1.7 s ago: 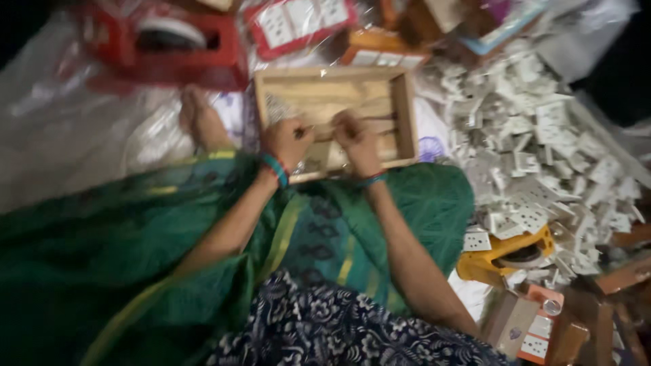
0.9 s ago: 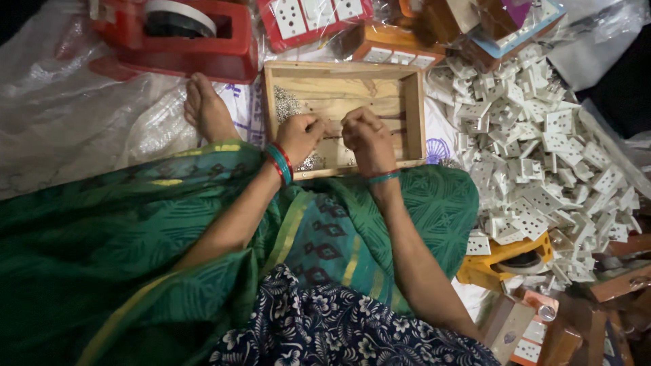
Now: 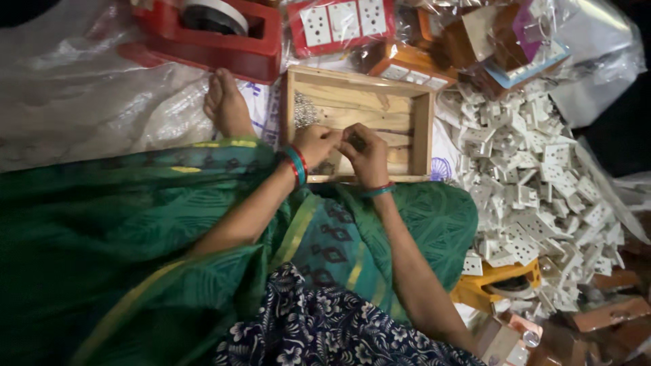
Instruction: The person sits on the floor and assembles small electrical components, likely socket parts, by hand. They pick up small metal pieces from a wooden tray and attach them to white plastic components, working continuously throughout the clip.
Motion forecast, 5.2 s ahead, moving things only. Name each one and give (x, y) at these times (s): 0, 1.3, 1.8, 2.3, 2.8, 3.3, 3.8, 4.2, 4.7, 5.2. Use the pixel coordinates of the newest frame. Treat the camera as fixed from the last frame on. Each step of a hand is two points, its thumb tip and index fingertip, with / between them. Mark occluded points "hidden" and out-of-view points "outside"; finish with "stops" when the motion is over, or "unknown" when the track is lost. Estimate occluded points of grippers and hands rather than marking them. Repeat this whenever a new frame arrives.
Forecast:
handful of small metal parts: hidden (325, 151) (316, 156) (309, 159) (308, 159) hidden hidden hidden hidden hidden
left hand: (342, 133)/(337, 145) (326, 124)/(334, 144) (318, 131)/(320, 148) (325, 136)/(329, 145) (323, 142)/(328, 149) (318, 142)/(319, 147) (319, 143)/(313, 147) (319, 143)/(316, 143) (318, 141)/(314, 150) (309, 136)/(305, 152)
right hand: (340, 144)/(347, 143) (360, 142)/(357, 139) (335, 162)/(334, 151) (338, 151)/(343, 146) (344, 151)/(344, 142) (341, 150)/(342, 143) (328, 163)/(332, 148) (336, 156)/(338, 144) (343, 148)/(344, 142) (357, 148)/(355, 137)

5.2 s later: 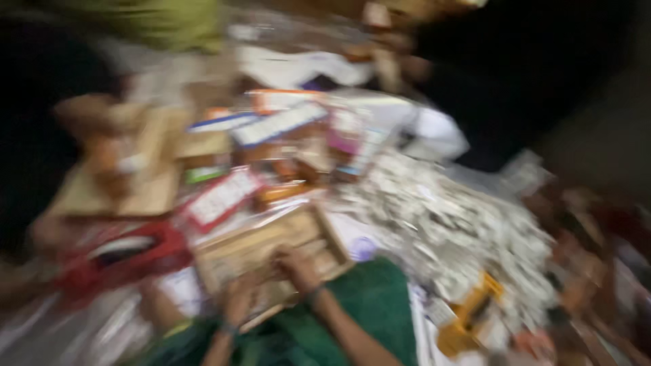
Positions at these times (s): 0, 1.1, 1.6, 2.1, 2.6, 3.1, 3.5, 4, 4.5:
left hand: (239, 282)/(246, 296) (264, 279)/(266, 273) (265, 275)/(264, 274) (253, 285)/(248, 288) (250, 284)/(246, 285) (244, 281)/(251, 282) (259, 259)/(260, 254) (251, 299)/(252, 277) (252, 281)/(256, 283)
right hand: (278, 270)/(271, 262) (267, 273)/(270, 273) (267, 272)/(269, 271) (263, 293)/(263, 287) (264, 288)/(259, 282) (277, 273)/(271, 269) (255, 289)/(253, 283) (257, 283)/(256, 279) (259, 285)/(258, 282)

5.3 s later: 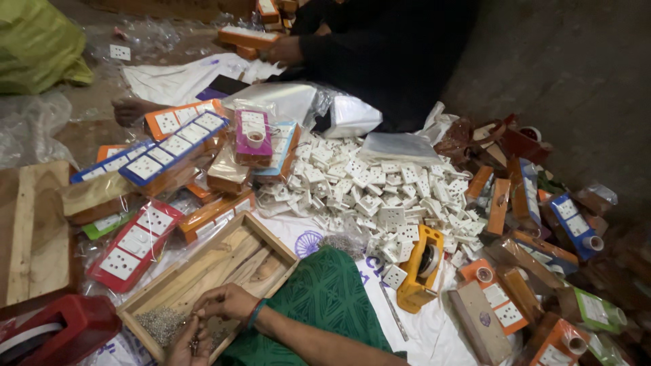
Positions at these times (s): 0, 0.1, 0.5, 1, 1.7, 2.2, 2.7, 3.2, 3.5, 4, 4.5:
left hand: (194, 314)/(203, 307) (193, 314)/(202, 305) (196, 316)/(204, 312) (195, 318)/(201, 321) (194, 320)/(197, 323) (192, 320)/(195, 321) (191, 319)/(196, 322) (178, 317)/(195, 314) (182, 317)/(198, 316) (194, 316)/(202, 314) (193, 318)/(199, 318)
right hand: (201, 314)/(195, 312) (198, 315)/(193, 313) (202, 315)/(205, 313) (212, 316)/(205, 308) (214, 315)/(205, 310) (213, 319)/(206, 311) (207, 312)/(202, 307) (206, 304)/(204, 304) (203, 334)/(196, 326) (200, 313)/(199, 314) (207, 316)/(204, 309)

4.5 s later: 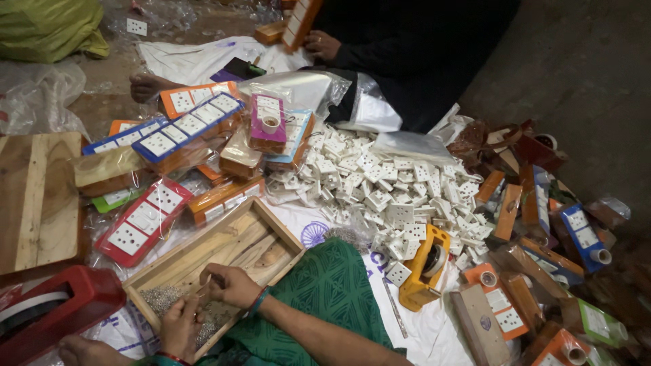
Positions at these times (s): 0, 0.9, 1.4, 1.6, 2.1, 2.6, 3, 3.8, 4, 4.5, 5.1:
left hand: (195, 299)/(200, 300) (196, 295)/(201, 300) (186, 294)/(204, 293) (189, 293)/(206, 299) (211, 295)/(210, 291) (199, 296)/(204, 293) (203, 295)/(209, 301) (203, 297)/(204, 299) (201, 297)/(202, 300) stops
right hand: (210, 298)/(207, 291) (208, 297)/(203, 294) (207, 305)/(204, 300) (204, 312)/(198, 303) (205, 288)/(212, 294) (206, 293)/(208, 289) (207, 295)/(209, 290) (212, 302)/(203, 295) (212, 295)/(211, 290) (213, 295)/(209, 291) (208, 295)/(205, 291)

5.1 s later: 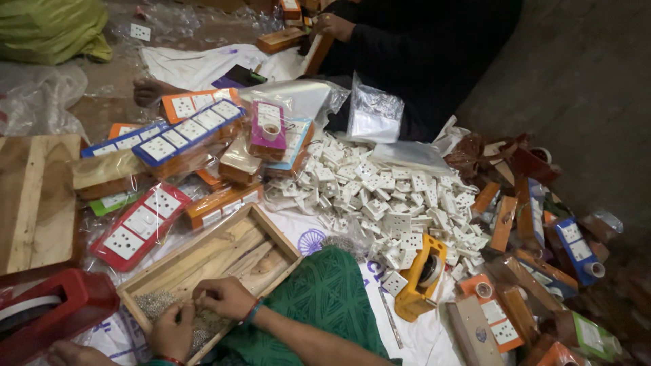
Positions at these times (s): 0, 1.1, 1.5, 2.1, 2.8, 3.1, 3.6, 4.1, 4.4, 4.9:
left hand: (190, 304)/(187, 305) (180, 302)/(196, 305) (182, 303)/(196, 311) (199, 304)/(207, 304) (193, 304)/(201, 305) (193, 302)/(203, 305) (197, 305)/(202, 306) (193, 301)/(197, 303) (194, 308)/(196, 317) (192, 321)/(194, 313)
right hand: (202, 300)/(199, 296) (199, 324)/(192, 314) (196, 324)/(198, 314) (197, 299)/(207, 297) (200, 301)/(201, 301) (202, 303)/(205, 297) (207, 301)/(202, 294) (209, 300)/(198, 289) (205, 307)/(203, 303) (316, 211)/(311, 215)

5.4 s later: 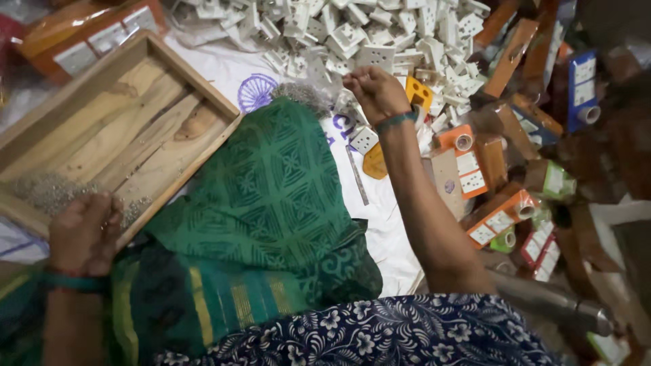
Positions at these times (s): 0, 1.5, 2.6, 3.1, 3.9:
left hand: (106, 195)/(109, 206) (113, 181)/(131, 178) (111, 189)/(117, 192) (93, 190)/(100, 195) (58, 190)/(111, 180)
right hand: (360, 82)/(358, 76) (126, 200)/(114, 185) (149, 190)/(138, 188) (130, 183)/(115, 182) (110, 194)/(102, 189)

